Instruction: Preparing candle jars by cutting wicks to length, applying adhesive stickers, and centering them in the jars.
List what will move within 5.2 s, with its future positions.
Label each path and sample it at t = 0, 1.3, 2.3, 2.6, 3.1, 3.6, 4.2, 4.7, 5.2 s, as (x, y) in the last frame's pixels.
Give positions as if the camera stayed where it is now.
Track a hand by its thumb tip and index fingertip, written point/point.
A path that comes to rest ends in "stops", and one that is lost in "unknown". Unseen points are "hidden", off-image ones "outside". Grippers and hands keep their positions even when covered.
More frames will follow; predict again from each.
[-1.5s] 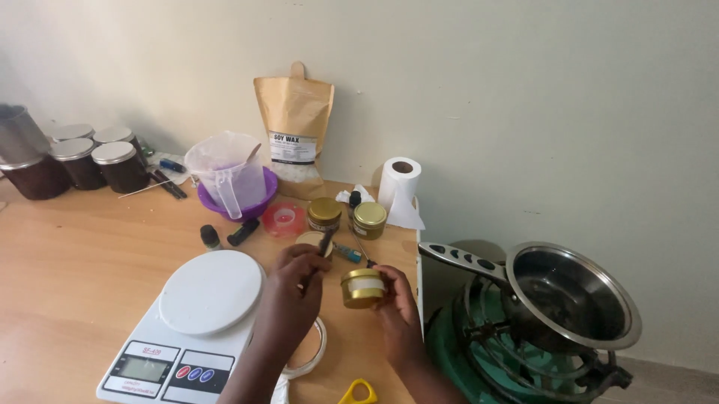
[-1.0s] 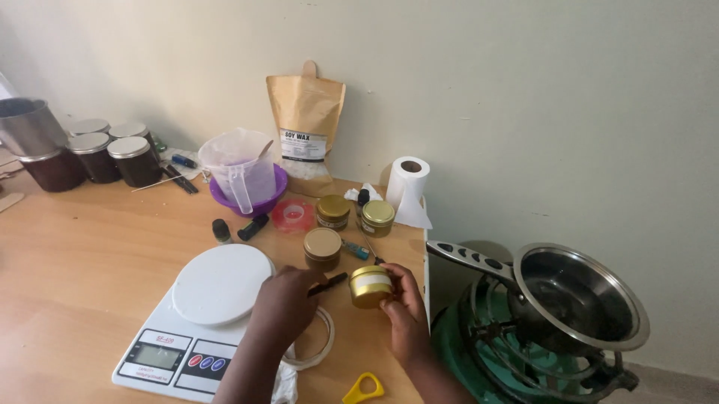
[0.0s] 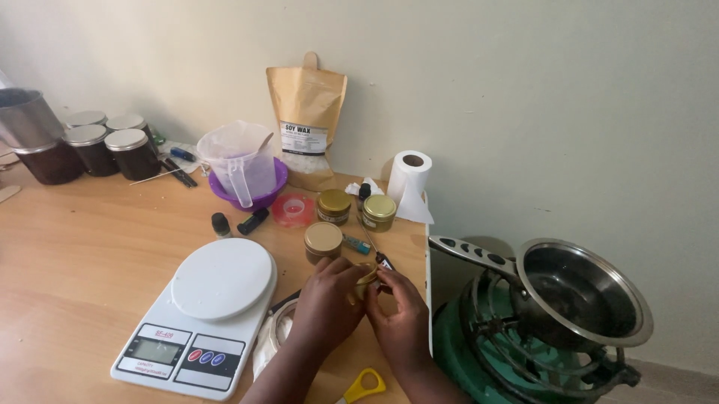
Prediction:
gold candle tin: (365, 279) (361, 280) (363, 280) (365, 279) (365, 280) (360, 288) (359, 287) (369, 278) (378, 273)
small white sticker strip: hidden (352, 281) hidden hidden (353, 280) hidden hidden (358, 278) (365, 275)
left hand: (367, 290)/(374, 268) (375, 290)/(361, 267) (352, 284)/(362, 265) (359, 280)/(365, 262) (356, 284)/(363, 263) (355, 294)/(367, 278) (356, 293)/(361, 276) (351, 280)/(348, 257) (367, 282)/(368, 277)
right hand: (371, 289)/(375, 271) (367, 296)/(375, 269) (369, 302)/(376, 269) (371, 299)/(376, 268) (372, 301)/(376, 269) (367, 305)/(363, 274) (367, 306)/(362, 275) (376, 298)/(382, 267) (376, 291)/(389, 263)

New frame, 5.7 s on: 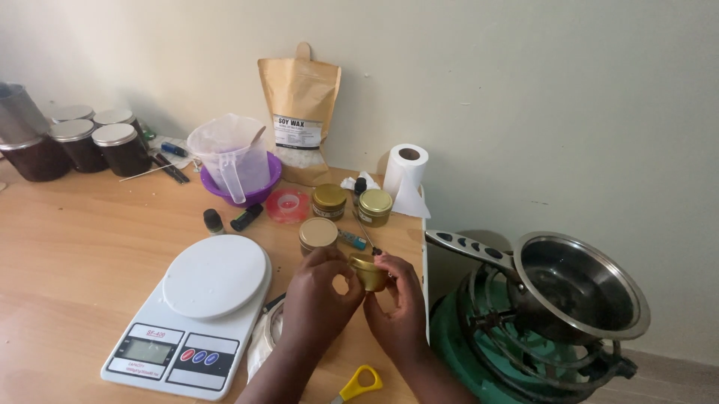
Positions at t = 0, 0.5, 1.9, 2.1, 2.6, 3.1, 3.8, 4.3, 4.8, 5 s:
gold candle tin: (368, 273) (366, 272) (409, 264) (371, 282) (368, 291) stops
small white sticker strip: hidden hidden (318, 253) (326, 249) (348, 261) (364, 272) (355, 269) (366, 268) (356, 274) (354, 275)
left hand: (351, 279)/(352, 279) (349, 278)/(348, 280) (309, 259)/(311, 272) (313, 250)/(320, 252) (346, 266)/(342, 266) (362, 275)/(364, 269) (349, 256)/(358, 273) (362, 271)/(363, 283) (360, 263)/(358, 269) (357, 262)/(356, 271)
right hand: (366, 290)/(375, 263) (362, 292)/(372, 265) (402, 287)/(434, 263) (376, 301)/(372, 267) (372, 291)/(374, 264) (366, 288)/(367, 271) (363, 290)/(362, 287) (371, 290)/(374, 266) (367, 296)/(361, 295) (371, 296)/(364, 295)

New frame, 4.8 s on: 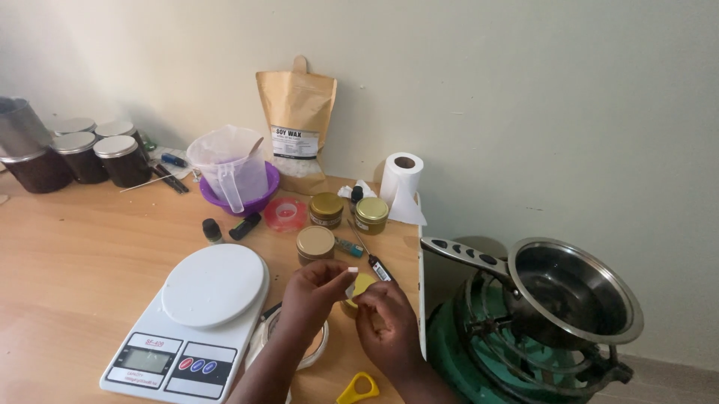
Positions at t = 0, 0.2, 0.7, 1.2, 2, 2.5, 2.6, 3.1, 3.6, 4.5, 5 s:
small white sticker strip: (352, 281) (349, 282) (366, 296) (362, 286) (361, 288) (366, 282) (366, 284) (365, 285) (366, 286) (366, 154) hidden
left hand: (355, 270)/(354, 276) (352, 269)/(352, 278) (362, 289)/(366, 293) (360, 278)/(359, 290) (363, 290)/(355, 288) (367, 289)/(364, 279) (367, 290)/(363, 281) (359, 286)/(357, 278) (361, 287)/(360, 282) (307, 261)/(307, 263) (299, 258)/(300, 260)
right hand: (362, 303)/(356, 301) (366, 302)/(359, 302) (375, 295)/(364, 278) (369, 295)/(364, 277) (356, 303)/(359, 279) (367, 292)/(361, 286) (365, 292)/(360, 292) (367, 294)/(371, 274) (363, 295)/(371, 287) (373, 161)/(367, 156) (352, 153)/(347, 155)

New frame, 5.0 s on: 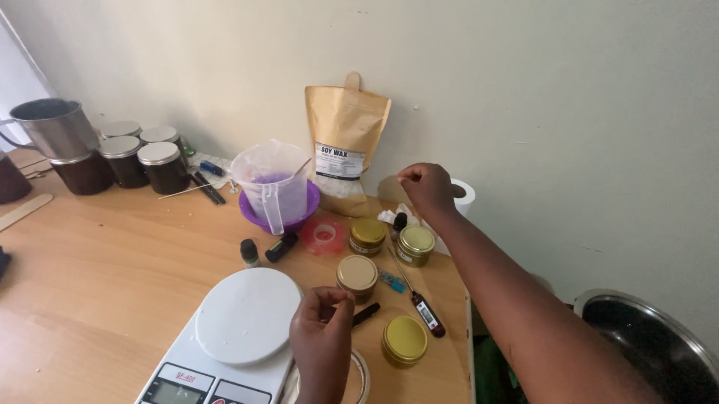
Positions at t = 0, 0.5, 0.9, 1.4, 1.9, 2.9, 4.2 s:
roll of white tape: (354, 379) (354, 379) (344, 385) (392, 351) (398, 354) (393, 354) (389, 343)
left hand: (348, 299)/(348, 301) (346, 301)/(345, 302) (343, 303)/(343, 303) (425, 369)/(395, 371) (402, 353)/(400, 373) (404, 335)/(371, 369) (387, 326)/(354, 362)
right hand: (405, 179)/(398, 181) (419, 194)/(404, 199) (378, 396)/(360, 371) (439, 378)/(415, 359) (460, 368)/(424, 352) (428, 371)/(430, 365) (453, 341)/(444, 353)

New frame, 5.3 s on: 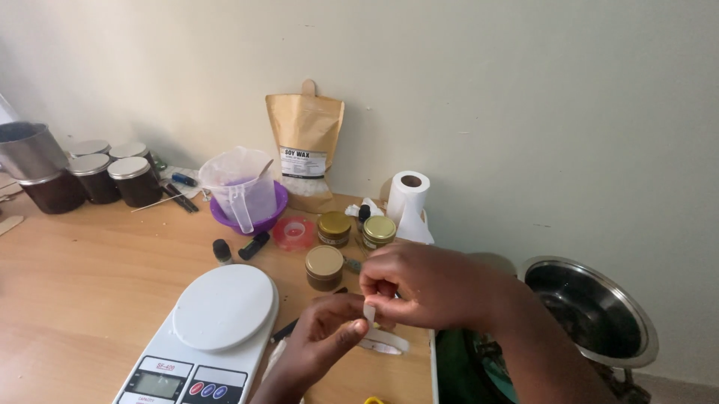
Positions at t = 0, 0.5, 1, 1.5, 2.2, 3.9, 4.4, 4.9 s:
roll of white tape: (379, 340) (374, 350) (372, 338) (364, 309) (357, 299) (346, 306) (334, 313) (342, 336)
yellow-handled scissors: (374, 401) (374, 401) (374, 401) (374, 401) (374, 401) hidden hidden (415, 400)
left hand: (366, 324)/(385, 316) (376, 335)/(383, 325) (385, 347)/(367, 344) (379, 316)/(373, 310) (376, 320)/(383, 313) (350, 295)/(363, 287) (332, 280)/(345, 286) (342, 286)/(349, 294)
right hand: (377, 305)/(390, 307) (378, 304)/(390, 308) (391, 294)/(392, 303) (416, 300)/(395, 298) (395, 312)/(395, 314) unknown

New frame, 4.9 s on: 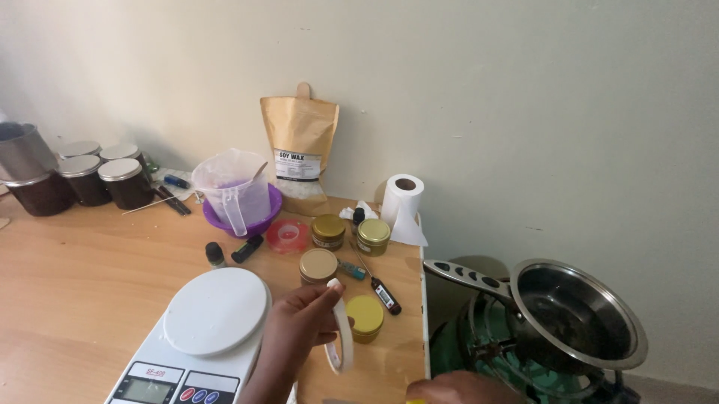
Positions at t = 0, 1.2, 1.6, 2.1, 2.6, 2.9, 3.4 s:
roll of white tape: (338, 338) (359, 352) (357, 365) (357, 351) (353, 360) (344, 366) (356, 364)
yellow-handled scissors: (411, 401) (429, 351) (398, 336) (398, 349) (387, 352) (398, 348) (403, 365)
left hand: (338, 287)/(346, 296) (363, 311)/(371, 333) (372, 307)/(372, 318) (357, 292)/(361, 301) (332, 297)/(339, 295) (359, 311)/(362, 310) (374, 312)/(385, 309)
right hand: outside/(401, 398) (446, 345)/(427, 337) (402, 338)/(392, 322) (370, 366)/(390, 335) (394, 330)/(386, 342) (373, 387)/(396, 341) (375, 365)/(390, 349)

